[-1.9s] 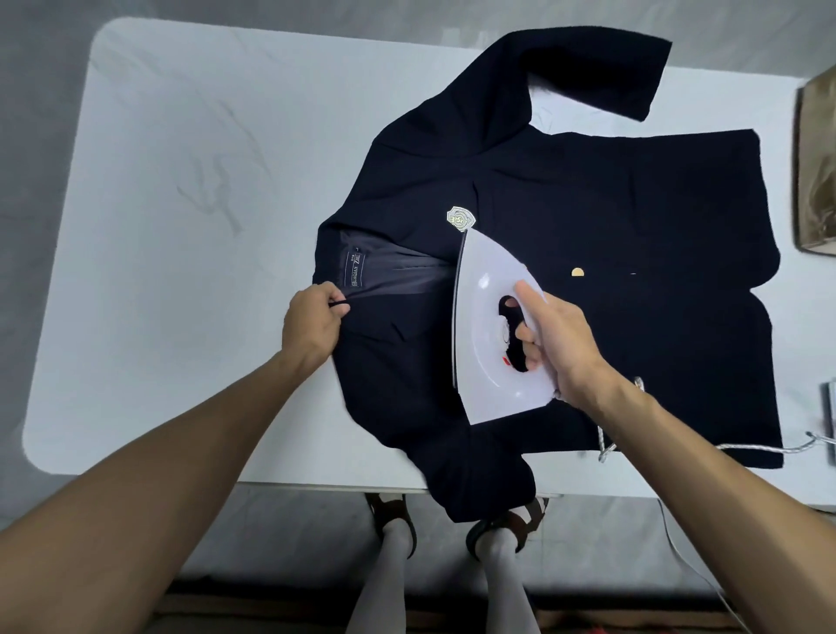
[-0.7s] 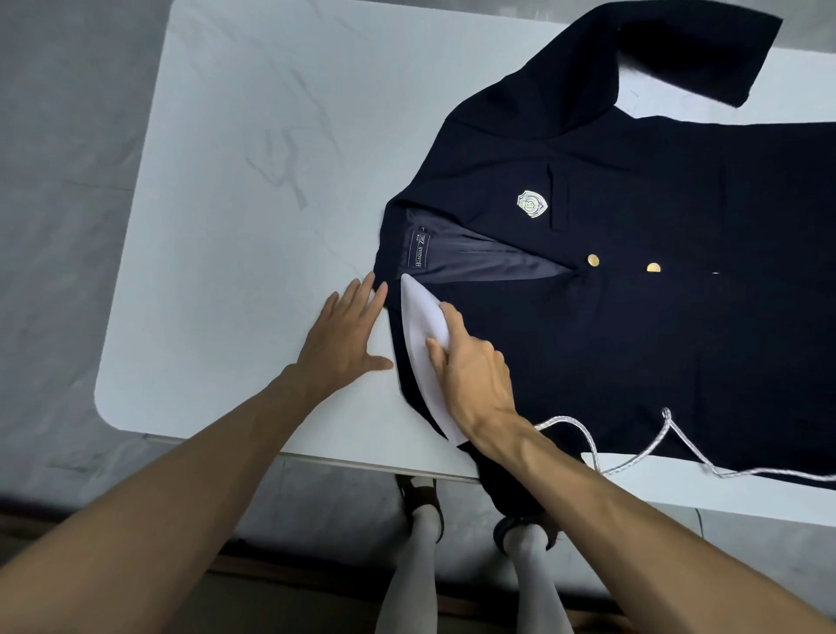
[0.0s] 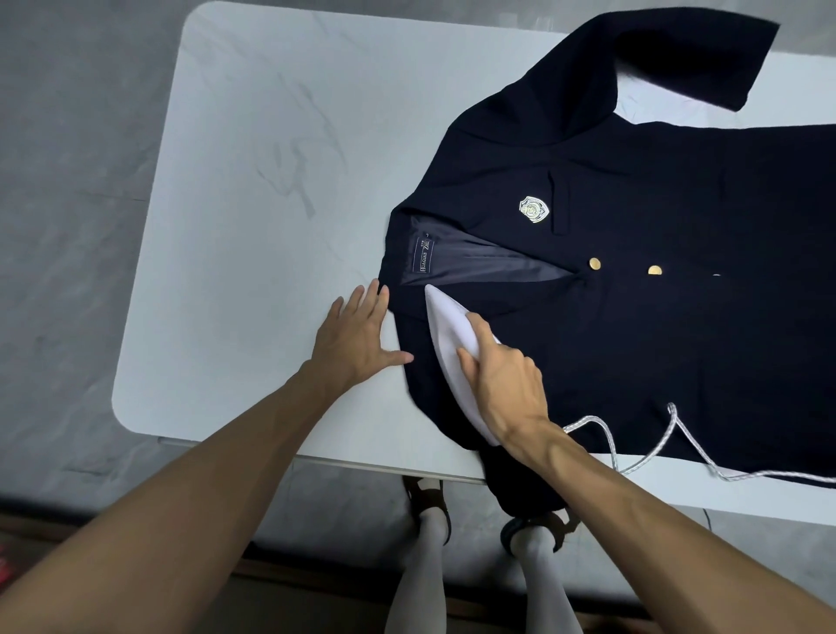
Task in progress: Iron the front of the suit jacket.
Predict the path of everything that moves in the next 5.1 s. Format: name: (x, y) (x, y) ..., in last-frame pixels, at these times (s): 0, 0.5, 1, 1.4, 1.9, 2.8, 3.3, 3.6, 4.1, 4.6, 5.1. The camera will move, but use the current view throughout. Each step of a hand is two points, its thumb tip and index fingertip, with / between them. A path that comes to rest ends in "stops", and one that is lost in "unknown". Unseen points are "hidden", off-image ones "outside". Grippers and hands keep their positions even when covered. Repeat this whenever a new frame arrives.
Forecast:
white electric iron: (465, 363) (509, 372) (461, 359) (563, 356) (563, 358) (494, 351) (432, 359) (427, 359) (461, 357) stops
left hand: (410, 350)/(380, 284) (411, 355)/(380, 283) (411, 355)/(378, 285) (412, 357)/(411, 292) (464, 418)/(471, 364) (401, 335)/(384, 288) (383, 341)/(381, 287) (378, 341)/(375, 288) (377, 329)/(375, 282) (372, 336)/(377, 285) (408, 343)/(388, 295)
right hand: (461, 344)/(466, 312) (510, 352)/(520, 326) (455, 342)/(463, 315) (567, 335)/(573, 313) (568, 335)/(575, 315) (492, 328)/(499, 286) (429, 336)/(427, 293) (427, 335)/(423, 294) (453, 342)/(449, 299) (449, 356)/(430, 298) (454, 345)/(447, 293)

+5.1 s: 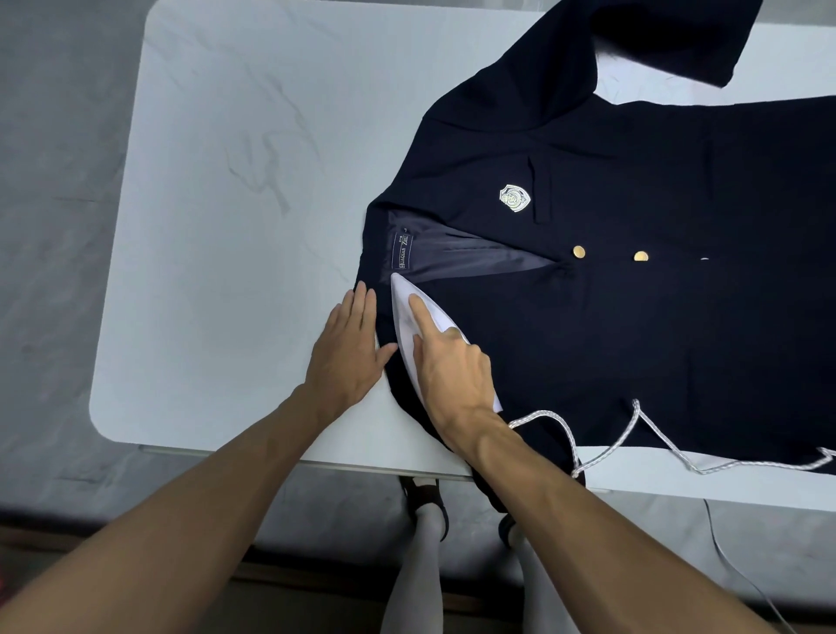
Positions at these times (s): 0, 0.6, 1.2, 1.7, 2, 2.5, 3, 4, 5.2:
white electric iron: (438, 353) (512, 340) (512, 345) (505, 344) (555, 344) (572, 347) (578, 357) (612, 367) (732, 368)
left hand: (389, 340)/(367, 292) (387, 335)/(377, 284) (428, 347)/(410, 302) (439, 326)/(428, 288) (442, 324)/(430, 286) (439, 327)/(436, 290) (468, 324)/(454, 287) (506, 332)/(481, 293) (534, 334)/(512, 290)
right hand: (434, 341)/(424, 288) (511, 316)/(516, 273) (516, 324)/(515, 279) (505, 323)/(502, 277) (560, 324)/(563, 279) (565, 329)/(570, 283) (583, 338)/(586, 293) (620, 352)/(620, 309) (752, 344)/(764, 310)

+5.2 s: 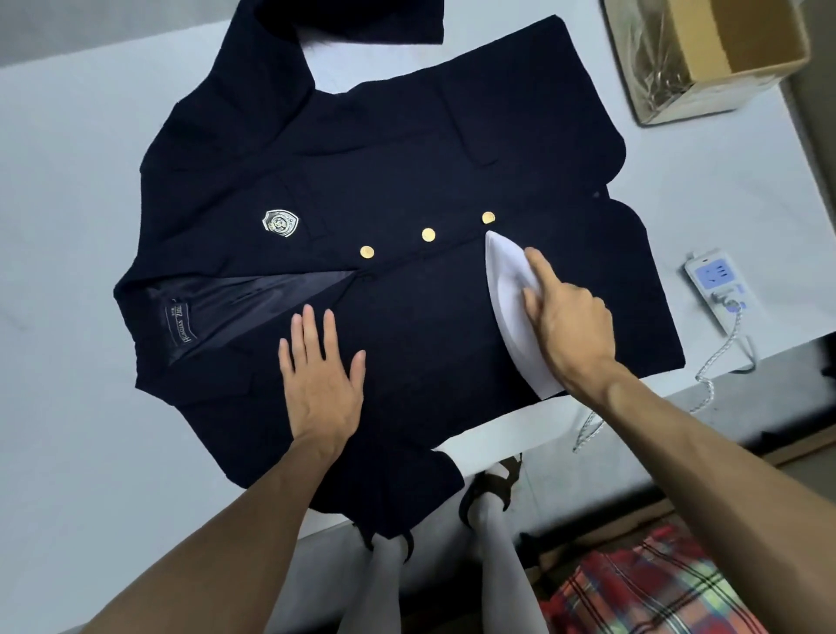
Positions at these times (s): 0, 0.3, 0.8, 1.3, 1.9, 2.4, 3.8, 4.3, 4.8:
white electric iron: (529, 314) (478, 326) (461, 327) (411, 336) (464, 316) (474, 322) (551, 340) (621, 312) (559, 347)
left hand: (354, 350)/(317, 315) (349, 346)/(316, 313) (371, 326)/(336, 294) (351, 329)/(327, 295) (364, 325)/(328, 294) (365, 326)/(329, 295) (478, 342)/(446, 302) (489, 349)/(457, 304) (463, 340)/(441, 309)
right hand: (534, 286)/(534, 248) (470, 309)/(467, 264) (462, 305)/(457, 263) (405, 322)/(391, 274) (461, 294)/(461, 247) (477, 313)/(469, 266) (555, 314)/(554, 272) (632, 288)/(634, 250) (557, 333)/(553, 290)

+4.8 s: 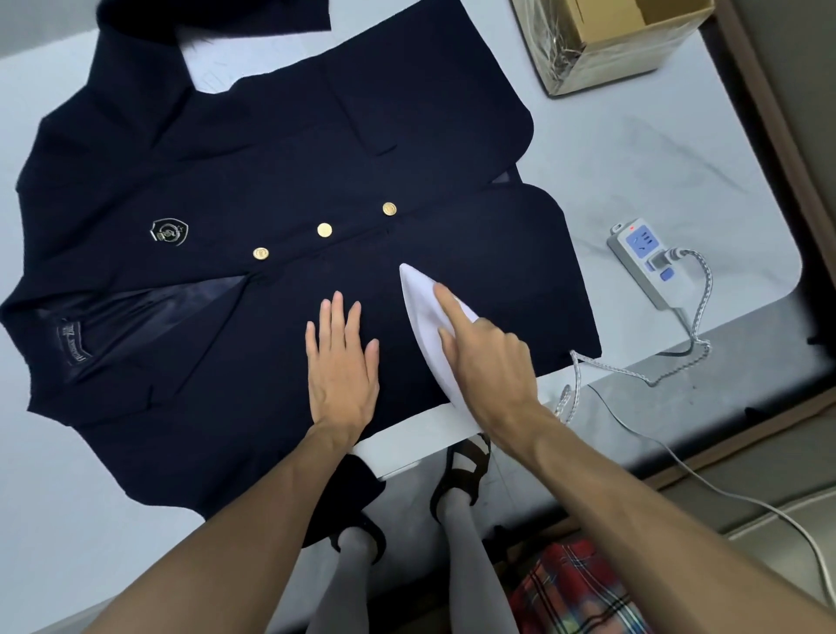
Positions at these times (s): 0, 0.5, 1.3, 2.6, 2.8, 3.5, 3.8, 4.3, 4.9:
white electric iron: (449, 340) (410, 365) (386, 393) (472, 374) (430, 382) (476, 341) (551, 317) (538, 324) (558, 311)
left hand: (368, 338)/(347, 307) (249, 380)/(236, 353) (235, 400)/(209, 372) (270, 387)/(239, 363) (309, 370)/(285, 336) (397, 376)/(365, 325) (396, 373)/(364, 330) (455, 285)/(423, 250) (441, 271)/(411, 236)
right hand: (446, 325)/(440, 280) (397, 382)/(392, 343) (348, 421)/(374, 395) (444, 384)/(476, 372) (412, 401)/(413, 361) (480, 319)/(474, 270) (557, 290)/(559, 244) (543, 299)/(542, 254) (556, 288)/(560, 242)

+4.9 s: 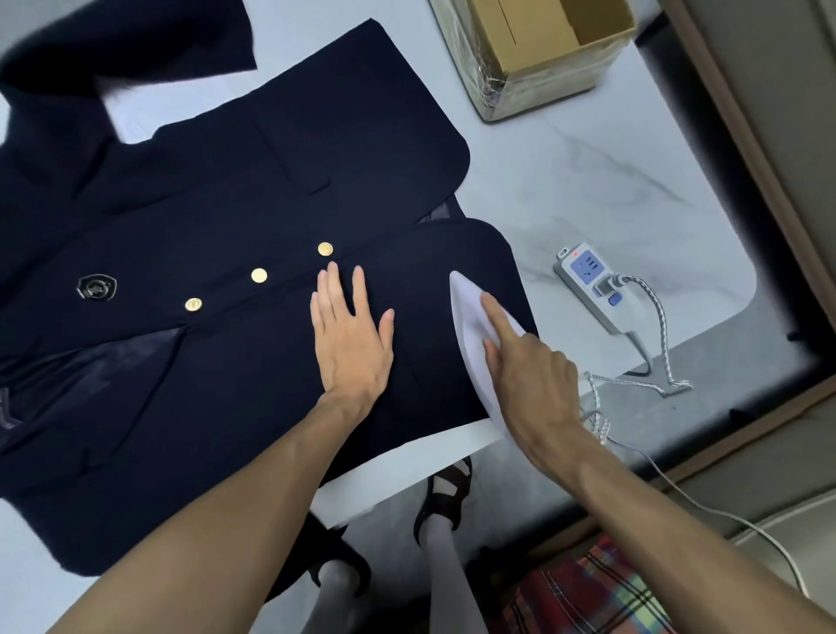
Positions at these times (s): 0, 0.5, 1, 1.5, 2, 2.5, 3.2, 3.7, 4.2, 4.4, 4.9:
white electric iron: (494, 350) (479, 270) (443, 302) (432, 304) (508, 286) (393, 331) (498, 302) (234, 280) (185, 269) (69, 241) (0, 298)
left hand: (382, 309)/(349, 274) (363, 304)/(342, 272) (335, 315)/(294, 289) (335, 316)/(292, 289) (337, 315)/(292, 289) (314, 322)/(286, 292) (333, 325)/(292, 289) (156, 329)/(121, 292) (80, 324)/(59, 289) outside outside
right hand: (490, 327)/(492, 279) (481, 236)/(476, 188) (445, 276)/(428, 236) (432, 284)/(414, 236) (510, 248)/(511, 204) (385, 335)/(363, 287) (488, 261)/(491, 216) (203, 240)/(225, 223) (147, 234)/(165, 208) (28, 222)/(56, 200) outside

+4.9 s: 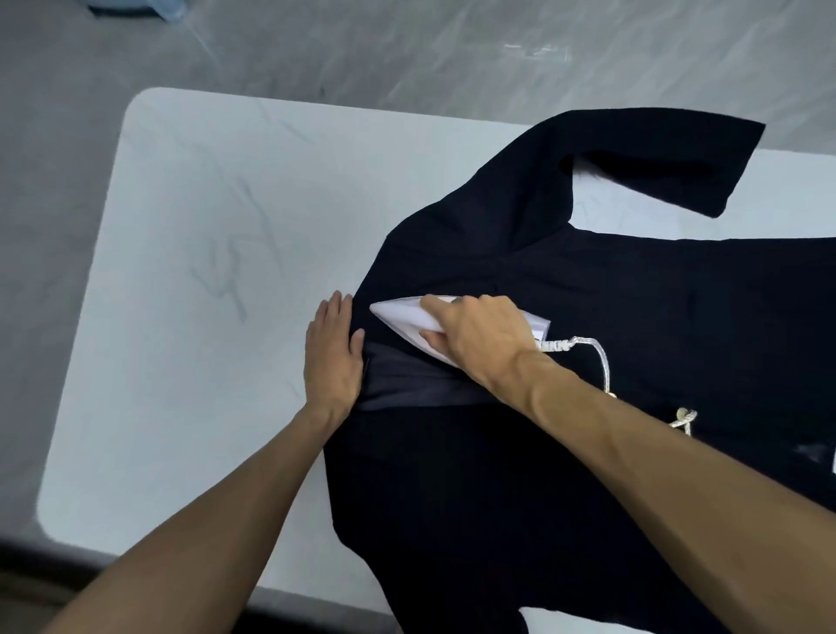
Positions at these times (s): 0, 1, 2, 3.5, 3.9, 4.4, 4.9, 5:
white electric iron: (455, 329) (476, 377) (397, 386) (386, 375) (437, 387) (478, 383) (524, 280) (525, 278)
left hand: (353, 327)/(342, 294) (334, 320)/(336, 316) (311, 367)/(313, 366) (314, 433)/(309, 428) (315, 390)/(310, 349) (361, 330)/(361, 296) (407, 308)/(421, 252) (407, 306)/(417, 256)
right hand: (421, 323)/(429, 300) (441, 366)/(448, 337) (369, 382)/(366, 339) (362, 367)/(367, 332) (429, 356)/(431, 320) (470, 356)/(471, 319) (511, 253)/(519, 233) (514, 249)/(522, 229)

